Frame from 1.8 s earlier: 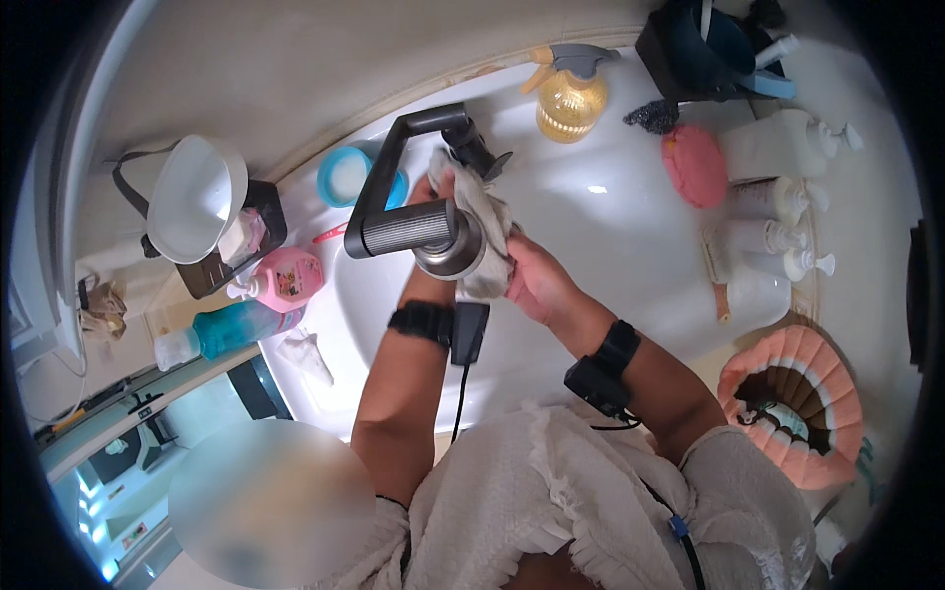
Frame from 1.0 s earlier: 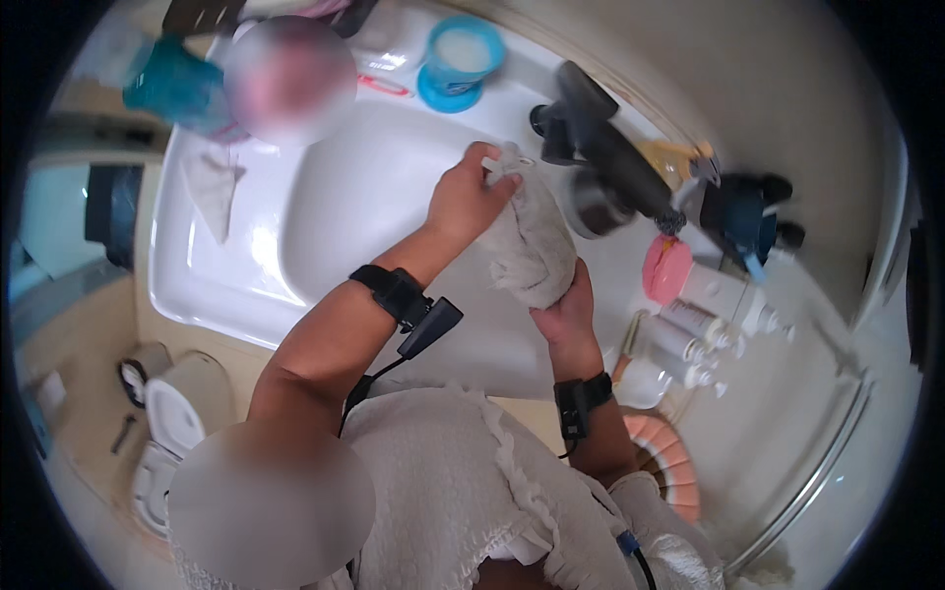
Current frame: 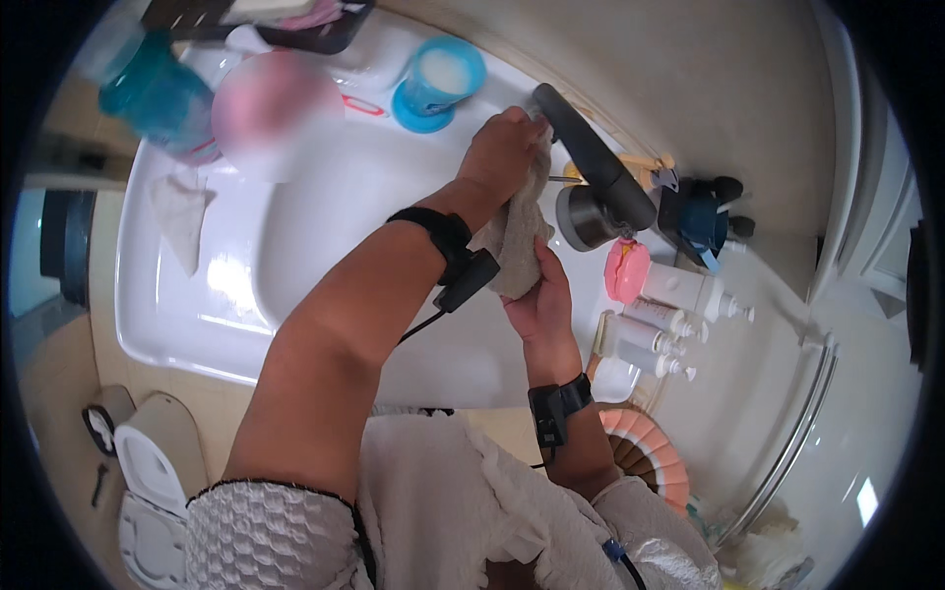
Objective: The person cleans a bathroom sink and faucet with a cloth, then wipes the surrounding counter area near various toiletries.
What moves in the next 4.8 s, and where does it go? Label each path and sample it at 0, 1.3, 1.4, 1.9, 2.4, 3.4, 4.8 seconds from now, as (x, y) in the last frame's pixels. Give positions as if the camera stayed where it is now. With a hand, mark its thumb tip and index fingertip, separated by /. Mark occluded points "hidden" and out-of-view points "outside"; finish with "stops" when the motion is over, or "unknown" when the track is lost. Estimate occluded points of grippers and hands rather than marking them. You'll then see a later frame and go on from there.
light grey cleaning cloth: (520, 229) (516, 237) (514, 257) (501, 291) (534, 315) (518, 315) (525, 265)
left hand: (533, 142)/(546, 133) (512, 145)/(499, 137) (497, 169)/(491, 169) (492, 197)/(487, 180) (472, 162)/(476, 133) (494, 142)/(495, 124) (455, 285)/(448, 252)
right hand: (545, 242)/(522, 225) (555, 261)/(536, 248) (561, 270)/(539, 257) (531, 285)/(525, 263) (562, 297)/(554, 290) (554, 295)/(534, 282) (560, 252)/(538, 237)

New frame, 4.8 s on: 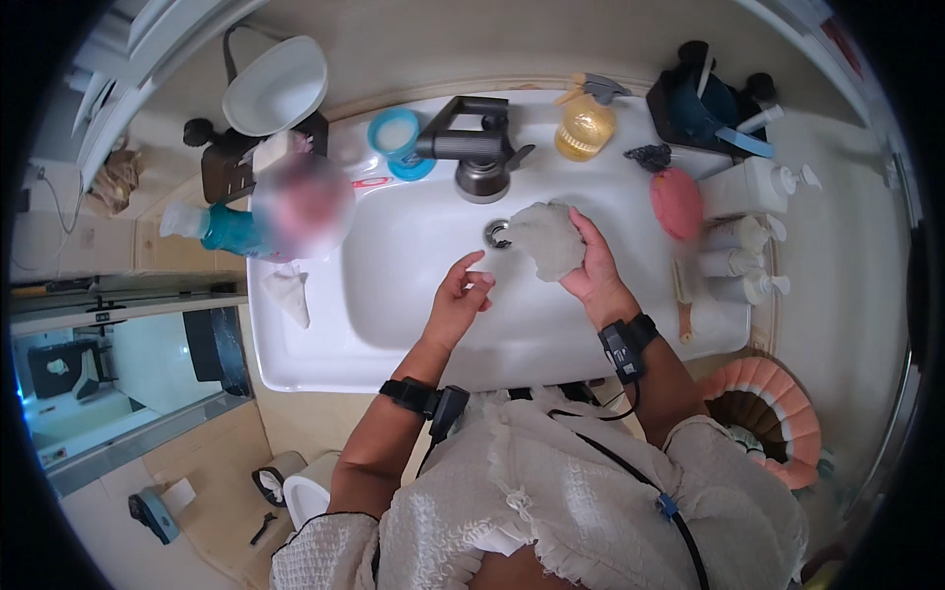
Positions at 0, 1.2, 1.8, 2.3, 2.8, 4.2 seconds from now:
light grey cleaning cloth: (546, 239) (324, 351) (510, 331) (490, 316) (495, 324) (369, 169)
blue plastic cup: (397, 142) (397, 142) (397, 142) (397, 142) (422, 137) (432, 136)
pink toothbrush: (371, 181) (371, 181) (371, 181) (371, 181) (371, 181) (345, 278)
left hand: (488, 278)/(482, 255) (337, 369)/(328, 342) (505, 324)/(509, 281) (412, 186)/(388, 161) (448, 175)/(413, 142) (363, 327)/(371, 316)
right hand: (571, 213)/(548, 209) (429, 315)/(426, 316) (508, 303)/(511, 274) (490, 292)/(496, 273) (497, 296)/(505, 282) (377, 194)/(369, 163)

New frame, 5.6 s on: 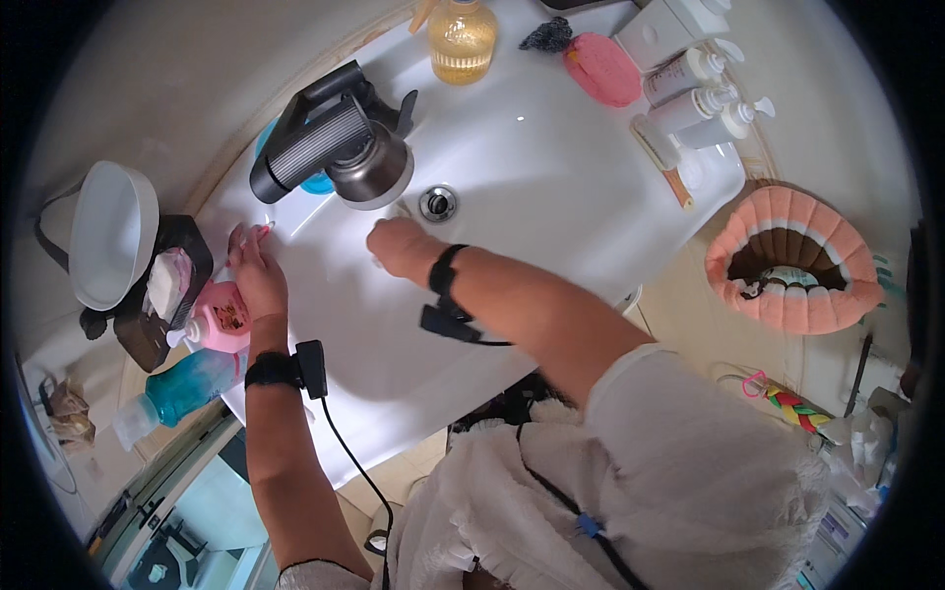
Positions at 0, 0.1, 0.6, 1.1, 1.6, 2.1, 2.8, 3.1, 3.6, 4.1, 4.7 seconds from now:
light grey cleaning cloth: (382, 260) (400, 264) (527, 96) (552, 166) (386, 353) (334, 294) (455, 227) (479, 212) (443, 278) (422, 341) (420, 340)
left hand: (257, 249)/(256, 228) (260, 251)/(256, 226) (333, 306)/(334, 276) (373, 364)/(380, 345) (392, 411)/(394, 393) (389, 417)/(391, 402) (384, 415)/(388, 402) (423, 413)/(428, 400) (454, 327)/(429, 304) (439, 347)/(406, 336) (434, 345)/(401, 334)
right hand: (385, 255)/(385, 252) (417, 256)/(408, 252) (527, 107)/(528, 85) (538, 175)/(528, 163) (412, 346)/(379, 337) (376, 291)/(342, 298) (483, 218)/(460, 234) (510, 207)/(487, 217) (481, 271)/(460, 259) (479, 175)/(449, 160) (477, 179)/(454, 174)

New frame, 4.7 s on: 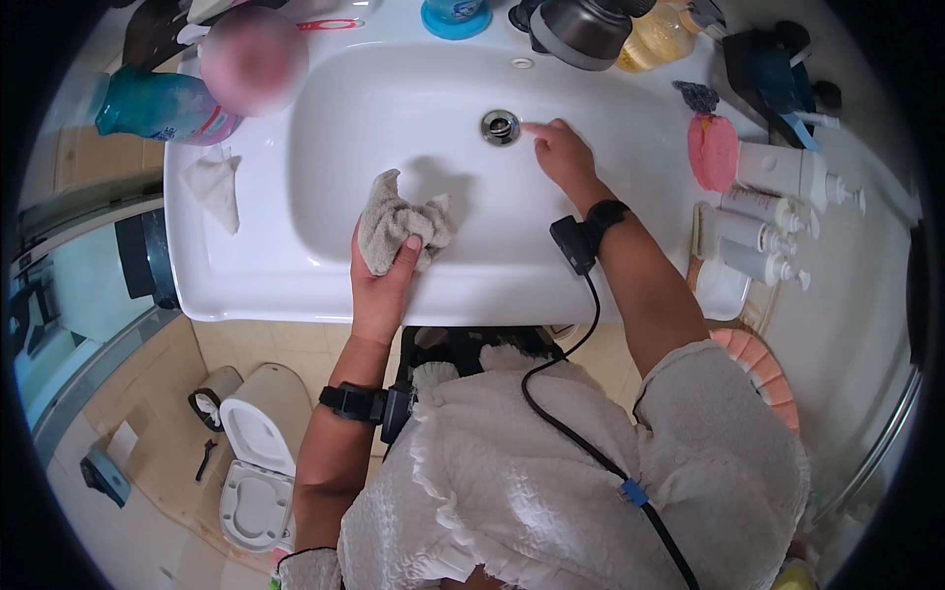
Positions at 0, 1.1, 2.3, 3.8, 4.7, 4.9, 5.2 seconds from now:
light grey cleaning cloth: (402, 224) hidden (403, 220) (303, 285) (290, 284) (364, 296) (656, 274)
right hand: (543, 139)/(529, 119) (534, 144)/(531, 138) (519, 125)/(504, 120) (534, 239)/(533, 179) (303, 316)/(274, 312) (387, 308)/(356, 291) (646, 287)/(665, 271)

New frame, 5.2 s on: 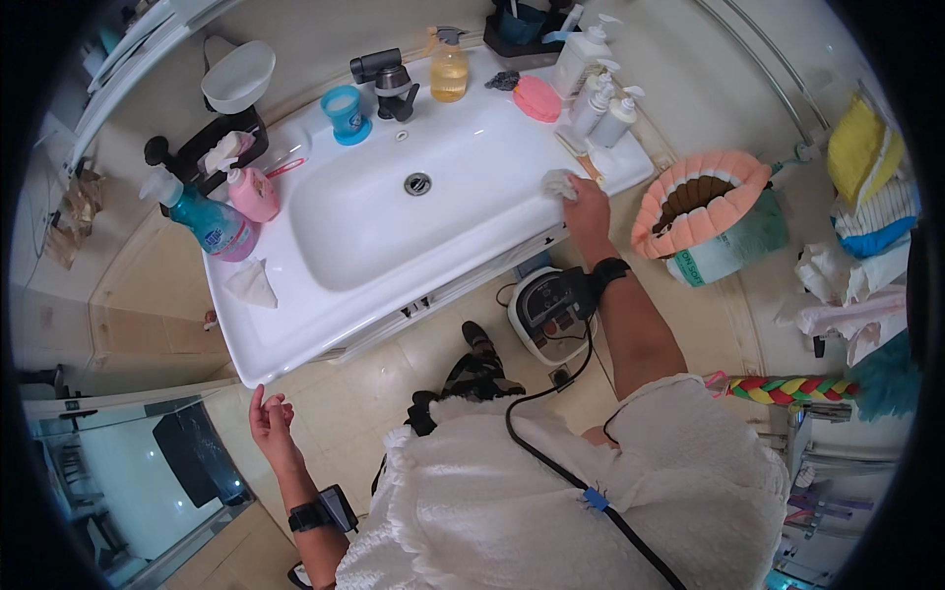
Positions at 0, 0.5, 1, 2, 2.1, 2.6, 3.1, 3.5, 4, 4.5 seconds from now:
light grey cleaning cloth: (560, 184) (400, 263) (408, 274) (414, 279) (413, 277) (423, 277) (425, 280) (427, 282) (423, 287) (398, 309)
left hand: (272, 401)/(262, 386) (318, 326)/(294, 305) (383, 258)/(384, 244) (401, 263)/(394, 256) (401, 260)/(392, 252) (417, 263)/(405, 254) (420, 266)/(409, 258) (419, 268)/(409, 262) (413, 272)/(405, 268) (368, 284)/(382, 275)
right hand: (563, 198)/(563, 177) (396, 232)/(387, 244) (576, 165)/(577, 159) (626, 172)/(622, 178) (622, 181)/(618, 178) (614, 196)/(599, 181) (614, 208)/(599, 193) (608, 210)/(597, 190) (606, 190)/(605, 191) (575, 239)/(563, 237)

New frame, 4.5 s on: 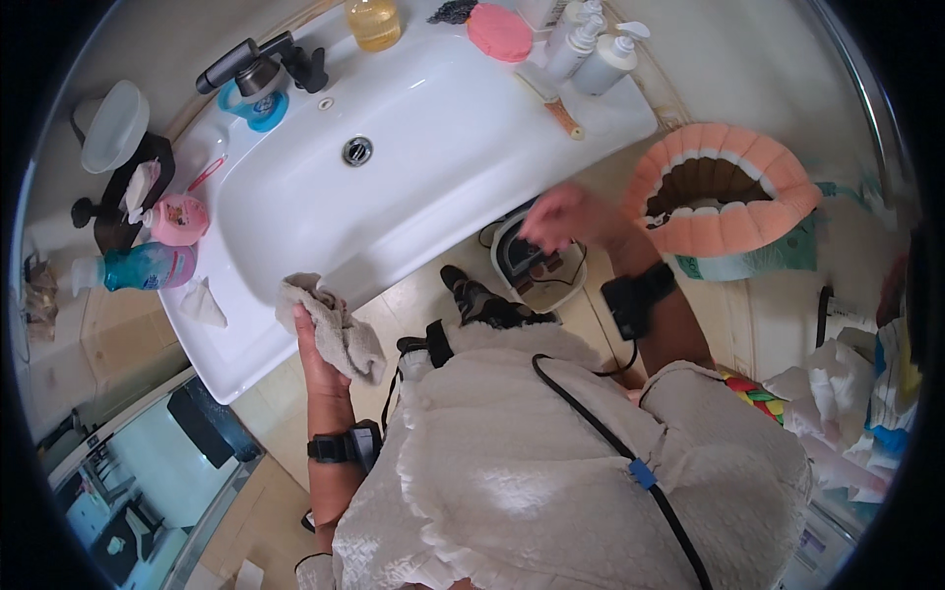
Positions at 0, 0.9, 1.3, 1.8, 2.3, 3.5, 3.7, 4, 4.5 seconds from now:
light grey cleaning cloth: (334, 324) (528, 125) (369, 304) (349, 298) (311, 236) (199, 273) (168, 284) (215, 256) (222, 399)
left hand: (295, 309)/(315, 285) (524, 156)/(542, 145) (378, 287)/(379, 274) (333, 271)/(335, 256) (274, 248)/(293, 203) (237, 290)/(168, 231) (157, 283)/(159, 246) (145, 263)/(188, 210) (191, 331)/(154, 342)
right hand: (536, 238)/(522, 231) (566, 297)/(561, 281) (502, 294)/(481, 261) (426, 257)/(412, 254) (321, 234)/(303, 208) (194, 265)/(172, 235) (178, 274)/(151, 205) (211, 289)/(209, 236) (204, 408)/(211, 400)

